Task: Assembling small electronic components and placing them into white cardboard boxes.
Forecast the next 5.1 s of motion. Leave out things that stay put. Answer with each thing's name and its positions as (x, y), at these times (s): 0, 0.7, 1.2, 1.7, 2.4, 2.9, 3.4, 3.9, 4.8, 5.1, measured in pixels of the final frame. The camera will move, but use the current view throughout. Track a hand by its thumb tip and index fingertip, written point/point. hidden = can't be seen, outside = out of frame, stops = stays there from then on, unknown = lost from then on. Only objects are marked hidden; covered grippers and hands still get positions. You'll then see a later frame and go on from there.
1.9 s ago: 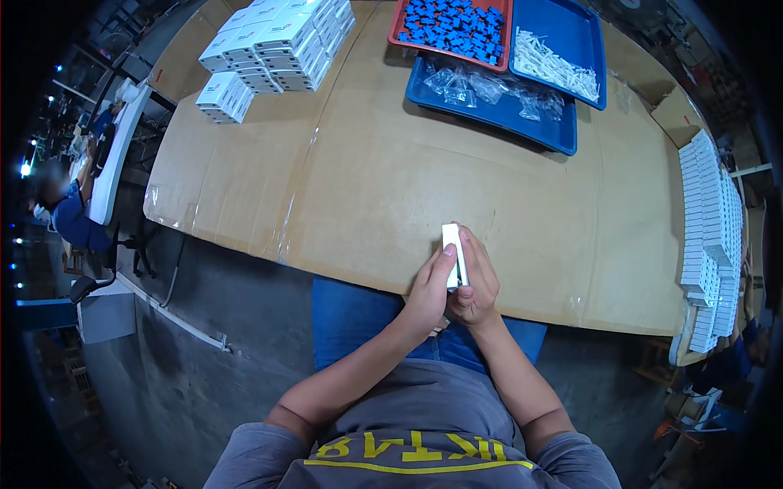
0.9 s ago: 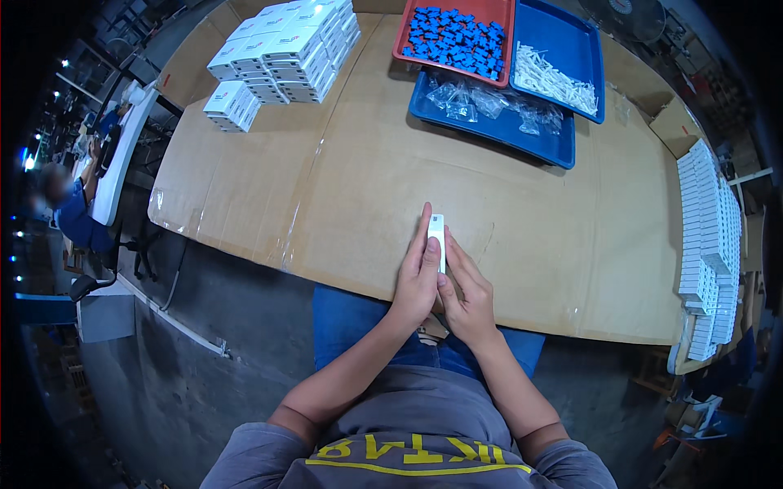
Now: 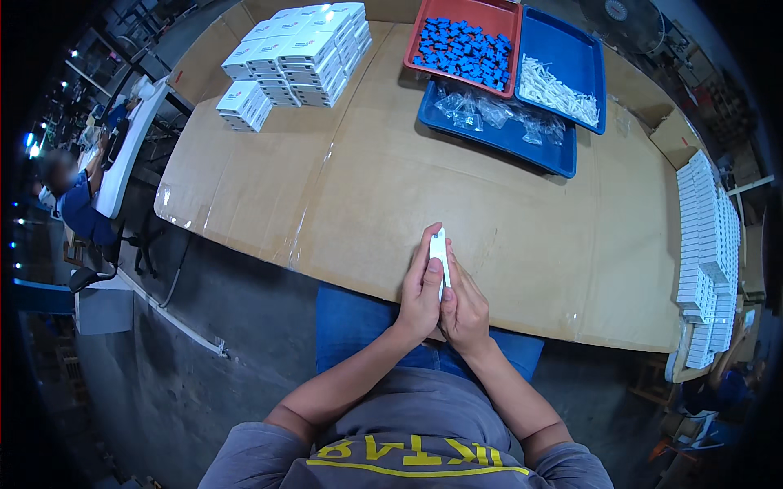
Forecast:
small white cardboard box: (439, 260) (444, 267) (442, 261) (445, 276) (440, 286) (441, 256) (458, 285) (461, 289) (442, 270) (436, 261)
left hand: (434, 259)/(436, 230) (433, 267)/(440, 233) (439, 273)/(425, 221) (454, 300)/(443, 236) (425, 299)/(442, 248) (443, 287)/(431, 220) (434, 251)/(472, 262) (443, 255)/(479, 269) (440, 255)/(428, 227) (432, 253)/(439, 243)
right hand: (445, 286)/(450, 254) (451, 290)/(457, 258) (471, 266)/(452, 250) (443, 281)/(446, 252) (449, 293)/(444, 268) (462, 274)/(453, 250) (437, 315)/(464, 253) (441, 325)/(467, 262) (490, 277)/(469, 238) (444, 291)/(450, 252)

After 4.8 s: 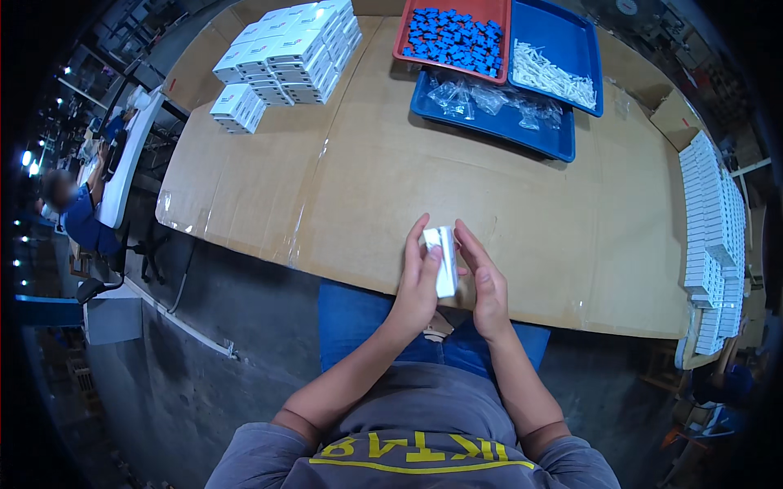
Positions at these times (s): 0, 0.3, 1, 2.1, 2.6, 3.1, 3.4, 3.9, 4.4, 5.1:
left hand: (438, 245)/(426, 218) (432, 244)/(439, 234) (433, 243)/(436, 233) (441, 251)/(430, 212) (439, 255)/(432, 210) (444, 265)/(435, 215) (442, 264)/(436, 219) (437, 273)/(422, 213) (455, 276)/(430, 217) (432, 286)/(429, 233)
right hand: (490, 266)/(467, 227) (445, 283)/(449, 242) (448, 278)/(451, 249) (444, 275)/(452, 238) (439, 282)/(450, 248) (452, 283)/(453, 248) (454, 284)/(454, 249) (462, 283)/(449, 247) (442, 270)/(447, 243) (442, 275)/(440, 249)

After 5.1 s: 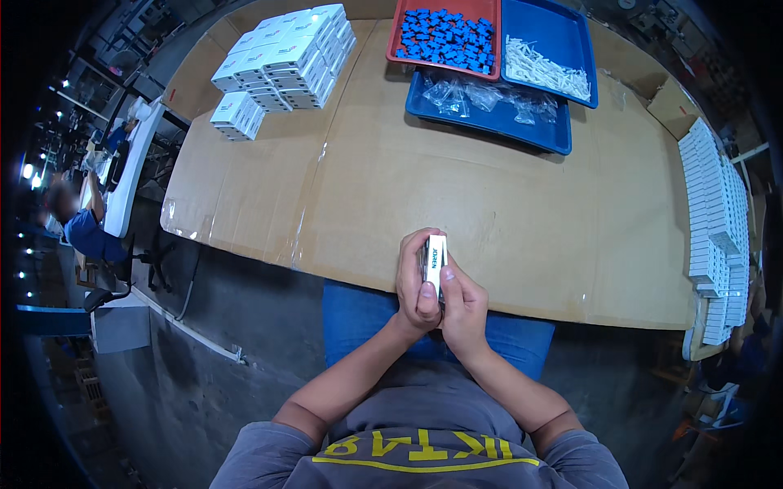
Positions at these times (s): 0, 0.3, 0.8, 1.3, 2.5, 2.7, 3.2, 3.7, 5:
small white cardboard box: (434, 267) (437, 267) (442, 259) (460, 272) (437, 250) (439, 252) (434, 253) (430, 252) (464, 249)
left hand: (431, 282)/(427, 230) (429, 282)/(432, 232) (413, 235)/(447, 226) (438, 251)/(467, 251) (427, 246)/(435, 231) (435, 249)/(438, 232) (433, 251)/(444, 240) (421, 247)/(441, 245) (458, 267)/(455, 214)
right hand: (442, 272)/(439, 247) (448, 271)/(440, 248) (437, 294)/(461, 229) (446, 305)/(461, 242) (450, 287)/(452, 244) (451, 281)/(457, 246) (448, 281)/(450, 250) (450, 280)/(445, 253) (464, 283)/(475, 242)

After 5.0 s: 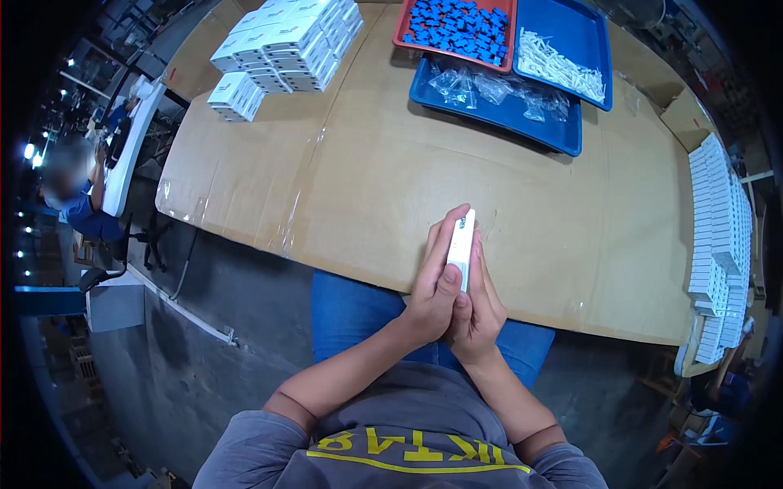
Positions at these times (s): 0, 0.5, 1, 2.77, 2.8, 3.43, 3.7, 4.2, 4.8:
small white cardboard box: (461, 249) (461, 251) (454, 247) (458, 272) (459, 273) (479, 253) (453, 249) (439, 241) (437, 242)
left hand: (453, 270)/(455, 211) (455, 264)/(456, 218) (445, 269)/(437, 208) (430, 232)/(473, 246) (432, 233)/(473, 247) (450, 246)/(470, 245) (463, 254)/(437, 214) (439, 236)/(445, 221) (436, 236)/(443, 224)
right hand: (459, 285)/(474, 243) (469, 282)/(477, 241) (493, 257)/(473, 228) (437, 301)/(460, 241) (438, 301)/(461, 242) (492, 282)/(479, 234) (494, 256)/(465, 229) (449, 272)/(457, 240) (450, 271)/(453, 242)

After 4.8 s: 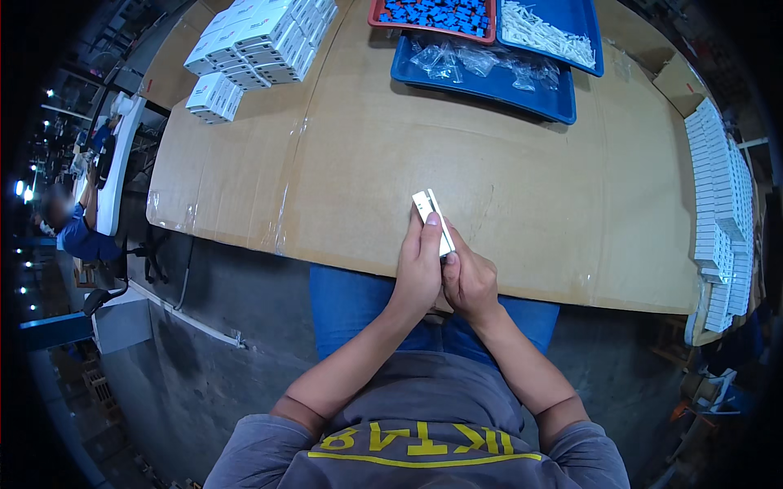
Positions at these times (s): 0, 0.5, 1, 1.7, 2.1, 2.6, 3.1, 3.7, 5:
small white cardboard box: (433, 224) (434, 222) (459, 229) (436, 224) (435, 232) (446, 232) (442, 241) (439, 244) (462, 254)
left hand: (432, 218)/(439, 204) (430, 204)/(449, 220) (462, 270)/(452, 187) (416, 228)/(429, 186) (413, 229)/(435, 193) (450, 253)/(430, 186) (449, 262)/(438, 203) (425, 256)/(435, 207) (444, 227)/(477, 238)
right hand: (449, 252)/(451, 222) (467, 235)/(458, 220) (475, 230)/(465, 210) (439, 253)/(451, 220) (445, 258)/(453, 229) (473, 226)/(452, 214) (444, 243)/(446, 219) (449, 245)/(445, 219) (447, 294)/(468, 223)

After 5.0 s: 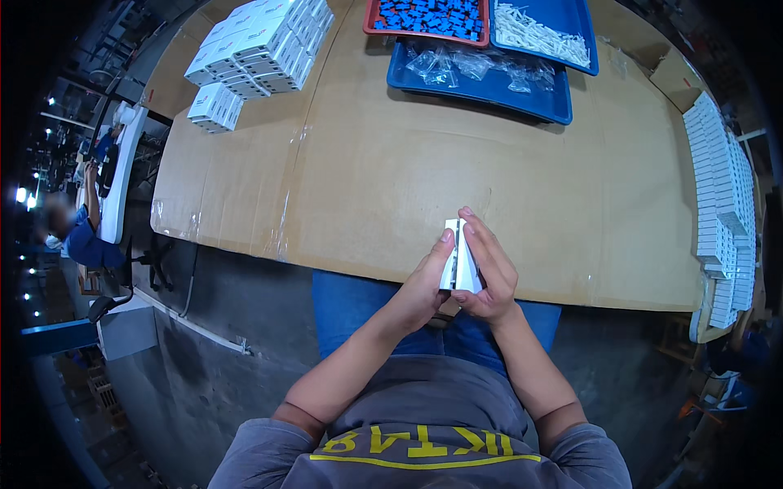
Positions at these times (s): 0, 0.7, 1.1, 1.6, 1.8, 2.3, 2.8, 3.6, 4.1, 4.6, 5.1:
small white cardboard box: (460, 257) (436, 227) (441, 225) (439, 228) (430, 220) (449, 227) (438, 220) (435, 233) (446, 234) (441, 244) (450, 227)
left hand: (442, 231)/(476, 241) (441, 226)/(431, 195) (444, 227)/(438, 203) (436, 227)/(435, 208) (430, 221)/(427, 196) (454, 247)/(430, 181) (423, 228)/(434, 184) (418, 232)/(434, 196) (453, 260)/(431, 190) (433, 260)/(434, 204) (464, 265)/(433, 186)
right hand: (445, 297)/(465, 227) (449, 263)/(452, 218) (457, 253)/(465, 218) (457, 253)/(456, 225) (451, 247)/(447, 219) (453, 247)/(454, 215) (441, 256)/(453, 217) (447, 261)/(449, 224) (460, 236)/(446, 222) (444, 253)/(444, 225) (474, 236)/(458, 218)

